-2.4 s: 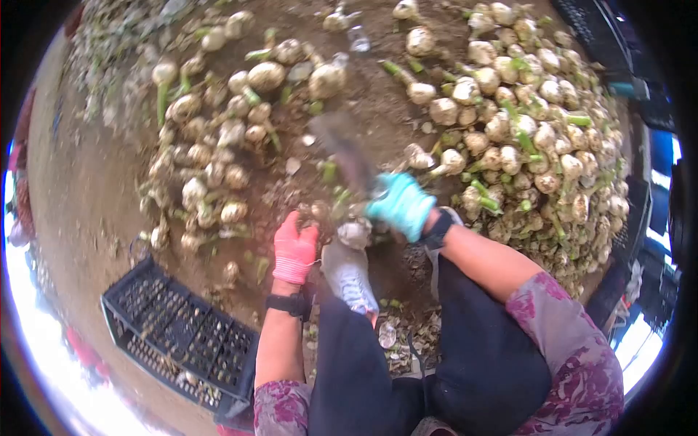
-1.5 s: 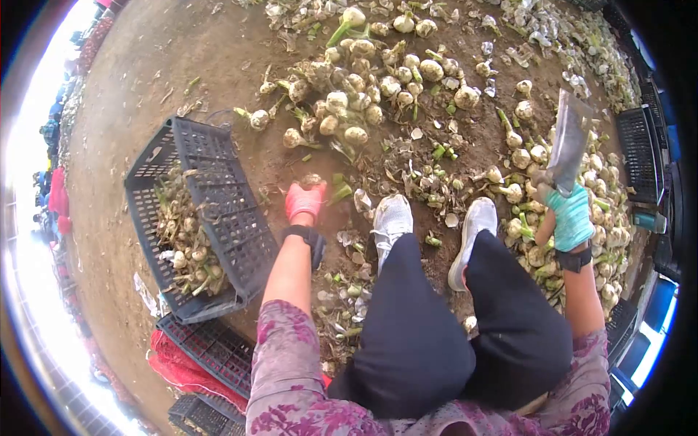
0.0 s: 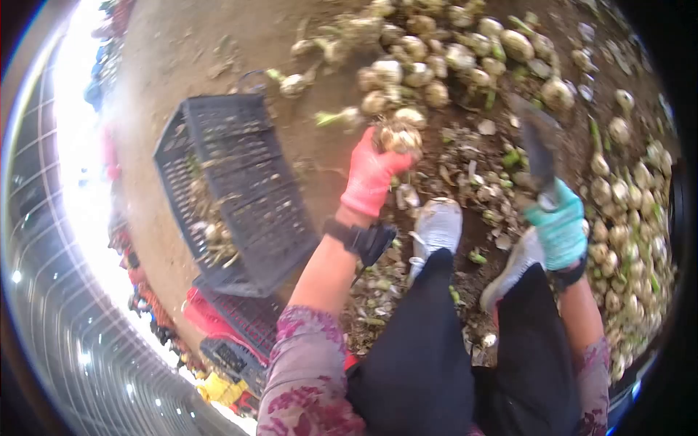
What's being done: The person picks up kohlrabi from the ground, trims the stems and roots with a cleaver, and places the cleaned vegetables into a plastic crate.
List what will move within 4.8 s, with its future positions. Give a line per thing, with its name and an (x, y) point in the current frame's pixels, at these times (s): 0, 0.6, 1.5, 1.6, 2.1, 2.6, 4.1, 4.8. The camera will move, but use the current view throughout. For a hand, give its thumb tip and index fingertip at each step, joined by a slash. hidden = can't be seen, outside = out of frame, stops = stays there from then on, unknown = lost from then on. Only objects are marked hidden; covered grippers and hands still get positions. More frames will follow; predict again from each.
steel cleaver: (538, 147) (478, 217) (534, 170) (514, 185) (578, 163) (564, 157) (489, 212) (574, 159)
pale bulb with green stalk: (400, 136) (497, 191) (506, 214) (499, 210) hidden hidden hidden hidden
soil-stained bulb with stalk: (436, 95) (436, 95) (436, 95) (436, 95) (436, 95) (505, 165) (515, 186) (512, 190)
left hand: (406, 154)/(390, 125) (500, 210)/(483, 164) (512, 198)/(510, 187) (507, 200)/(506, 186) (455, 153)/(465, 122) (502, 180)/(498, 143) (520, 216)/(500, 163) (511, 191)/(505, 180)
right hand: (525, 200)/(533, 185) (525, 238)/(531, 224) (534, 225)/(542, 207) (537, 222)/(547, 203) (552, 202)/(556, 196) (543, 209)/(549, 200) (536, 234)/(540, 223) (540, 209)/(538, 199)

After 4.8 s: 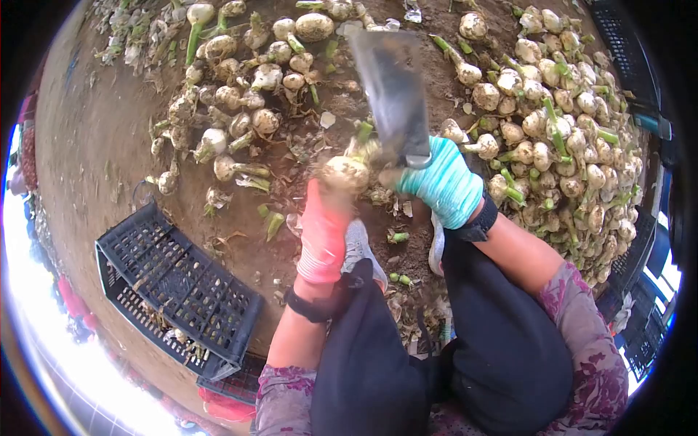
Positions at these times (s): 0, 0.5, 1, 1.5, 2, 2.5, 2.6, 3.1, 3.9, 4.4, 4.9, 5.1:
steel cleaver: (395, 96) (345, 129) (416, 93) (391, 88) (310, 229) (355, 155) (371, 122) (365, 107) (418, 95) (419, 92) (404, 93) (388, 96)
soil-stained bulb with stalk: (345, 174) (335, 193) (570, 93) hidden hidden hidden hidden hidden hidden hidden hidden hidden
cream bulb with pale stalk: (225, 168) (225, 168) (225, 168) (239, 175) (322, 191) (343, 231) (334, 211) (347, 189) hidden hidden hidden hidden
small ragged bulb: (215, 198) (215, 198) (215, 198) (215, 198) (215, 198) (215, 198) (215, 198) (215, 198) (155, 252) (118, 293) hidden hidden
white bulb with green stalk: (214, 142) (214, 142) (214, 142) (214, 142) (214, 142) (214, 142) (214, 142) (214, 142) (214, 142) (214, 142) (218, 140) (221, 156)
left hand: (338, 179)/(347, 164) (310, 186)/(322, 162) (317, 141)/(299, 113) (254, 181)/(229, 178) (326, 192)/(315, 167) (377, 246)/(354, 188) (366, 231)/(343, 181) (309, 183)/(321, 159) (240, 171)/(201, 167) (138, 292)/(109, 293) (216, 138)/(214, 145) (228, 169)/(224, 157)
right hand: (380, 174)/(382, 163) (391, 170)/(394, 152) (407, 154)/(413, 142) (391, 148)/(399, 136) (389, 216)/(370, 192) (402, 165)/(396, 155) (406, 167)/(409, 150) (364, 203)/(368, 175) (408, 153)/(413, 147) (410, 151)/(419, 145) (399, 154)/(407, 147) (388, 160)/(394, 148)

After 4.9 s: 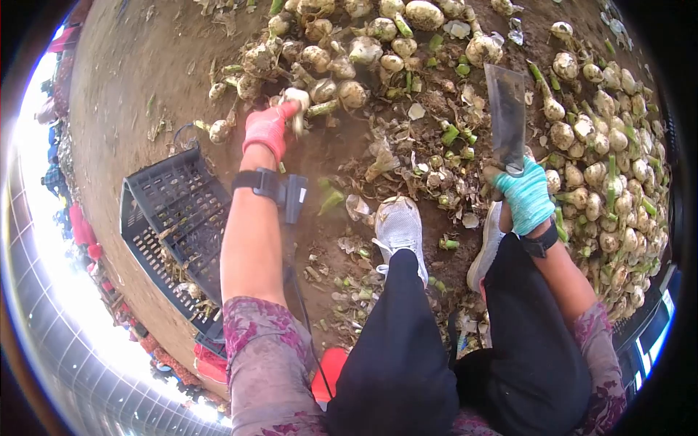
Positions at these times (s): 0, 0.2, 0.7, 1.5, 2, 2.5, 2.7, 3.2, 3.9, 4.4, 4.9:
steel cleaver: (507, 114) (494, 112) (424, 216) (527, 118) (465, 132) (517, 111) (522, 113) (450, 143) (439, 210) (445, 167) (513, 117)
white bulb with green stalk: (296, 100) (297, 118) (443, 179) (473, 194) (457, 207) (620, 194) hidden hidden hidden hidden hidden
dirty bulb with dry stalk: (323, 90) (323, 90) (323, 90) (323, 90) (323, 90) (323, 90) (327, 88) (376, 118) (452, 176) (461, 205) (457, 176)
left hand: (295, 98)/(287, 104) (302, 133)/(298, 120) (422, 188)/(425, 157) (498, 227)/(473, 164) (453, 181)/(449, 167) (515, 194)/(521, 144) (365, 75)/(322, 93) (435, 160)/(431, 129) (459, 197)/(456, 160) (494, 235)/(485, 185) (462, 191)/(442, 157)
right hand: (489, 171)/(495, 165) (480, 174)/(485, 163) (491, 220)/(492, 207) (506, 179)/(499, 177) (487, 199)/(491, 173) (512, 163)/(509, 156) (508, 164)/(515, 154) (493, 177)/(497, 160) (501, 221)/(499, 202) (500, 190)/(502, 179) (486, 195)/(486, 177)

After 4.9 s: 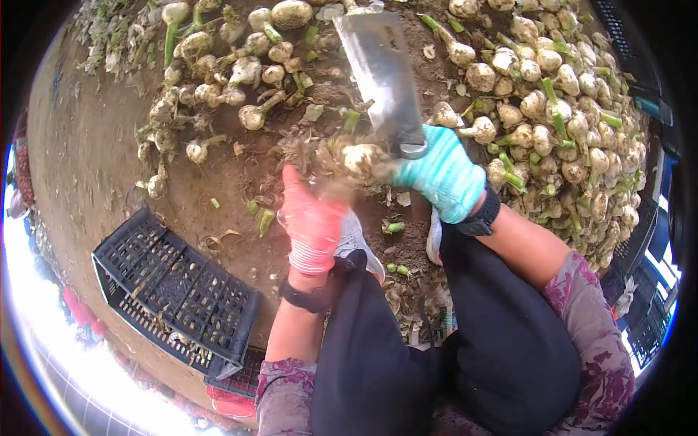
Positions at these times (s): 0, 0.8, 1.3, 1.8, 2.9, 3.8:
steel cleaver: (382, 78) (406, 74) (385, 66) (337, 178) (384, 70) (427, 52)
dirty bulb with dry stalk: (360, 160) (567, 107) hidden hidden hidden hidden
tan bulb with stalk: (252, 117) (252, 117) (264, 103) (331, 133) (361, 145) (483, 109)
left hand: (352, 177)/(325, 149) (293, 115)/(291, 112) (270, 105)/(255, 104) (332, 167)/(326, 139) (396, 168)/(359, 121) (362, 108)/(340, 67)
right hand: (373, 173)/(376, 153) (416, 137)/(418, 124) (397, 124)/(412, 111) (405, 173)/(399, 153) (385, 145)/(386, 138) (417, 112)/(426, 107)

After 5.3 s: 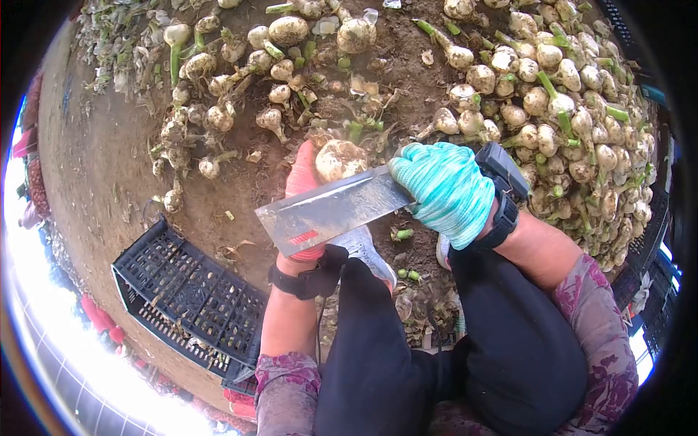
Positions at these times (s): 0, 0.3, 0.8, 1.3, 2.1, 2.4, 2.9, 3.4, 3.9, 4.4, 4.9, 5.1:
steel cleaver: (330, 209) (324, 212) (347, 148) (373, 81) (415, 61) (389, 56) (316, 196) (354, 129) (371, 74) (332, 166) (410, 55) (401, 49)
large white bulb: (341, 161) (337, 159) (357, 185) (362, 166) hidden hidden hidden hidden hidden hidden hidden hidden
soil-stained bulb with stalk: (269, 119) (269, 119) (269, 119) (269, 119) (269, 119) (276, 120) (331, 150) (339, 180) (354, 164) hidden hidden hidden
left hand: (323, 169)/(328, 137) (337, 162)/(309, 133) (392, 208)/(359, 152) (351, 169)/(350, 147) (286, 114)/(249, 121) (290, 123)/(249, 125) (319, 172)/(306, 138) (357, 193)/(336, 160) (367, 183)/(350, 141) (351, 176)/(336, 147) (278, 97)/(249, 102) (294, 100)/(264, 102)
right hand: (412, 192)/(397, 171) (407, 188)/(391, 167) (424, 130)/(433, 123) (379, 170)/(383, 150) (411, 127)/(420, 113) (397, 119)/(406, 107) (397, 178)/(384, 162) (413, 142)/(410, 131) (369, 160)/(367, 144) (396, 151)/(390, 138) (411, 114)/(424, 102) (406, 111)/(419, 96)

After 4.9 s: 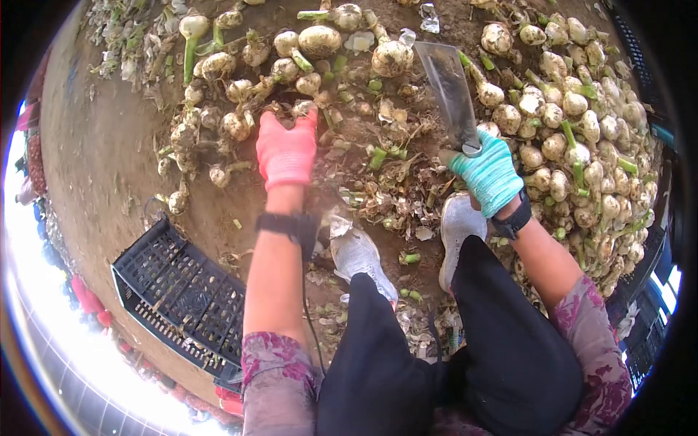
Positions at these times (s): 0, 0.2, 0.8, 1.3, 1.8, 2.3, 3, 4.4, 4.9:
steel cleaver: (448, 93) (442, 87) (452, 98) (479, 101) (458, 105) (359, 181) (366, 241) (494, 98) (481, 106)
small cream bulb: (304, 110) (313, 112) (202, 201) (126, 294) hidden hidden hidden hidden hidden
small tan bulb: (309, 83) (309, 83) (310, 83) (127, 282) hidden hidden hidden hidden hidden
small bulb with thin stalk: (219, 175) (219, 175) (219, 175) (219, 175) (217, 177) (298, 191) (377, 215) hidden hidden
large muddy bulb: (393, 58) (393, 58) (393, 58) (393, 58) (393, 58) (393, 58) (393, 58) (393, 58) (412, 140)
left hand: (304, 114)/(271, 115) (318, 117)/(285, 114) (331, 90)/(293, 91) (143, 289)/(124, 284) (208, 179)/(216, 191) (307, 199)/(289, 175) (386, 234)/(370, 188) (383, 76)/(395, 27) (441, 158)/(408, 108)
right hand: (442, 156)/(454, 142) (439, 153)/(450, 137) (441, 166)/(451, 149) (461, 167)/(464, 154) (445, 174)/(450, 162) (412, 208)/(410, 184) (423, 219)/(419, 195) (476, 154)/(480, 143) (474, 176)/(482, 160)

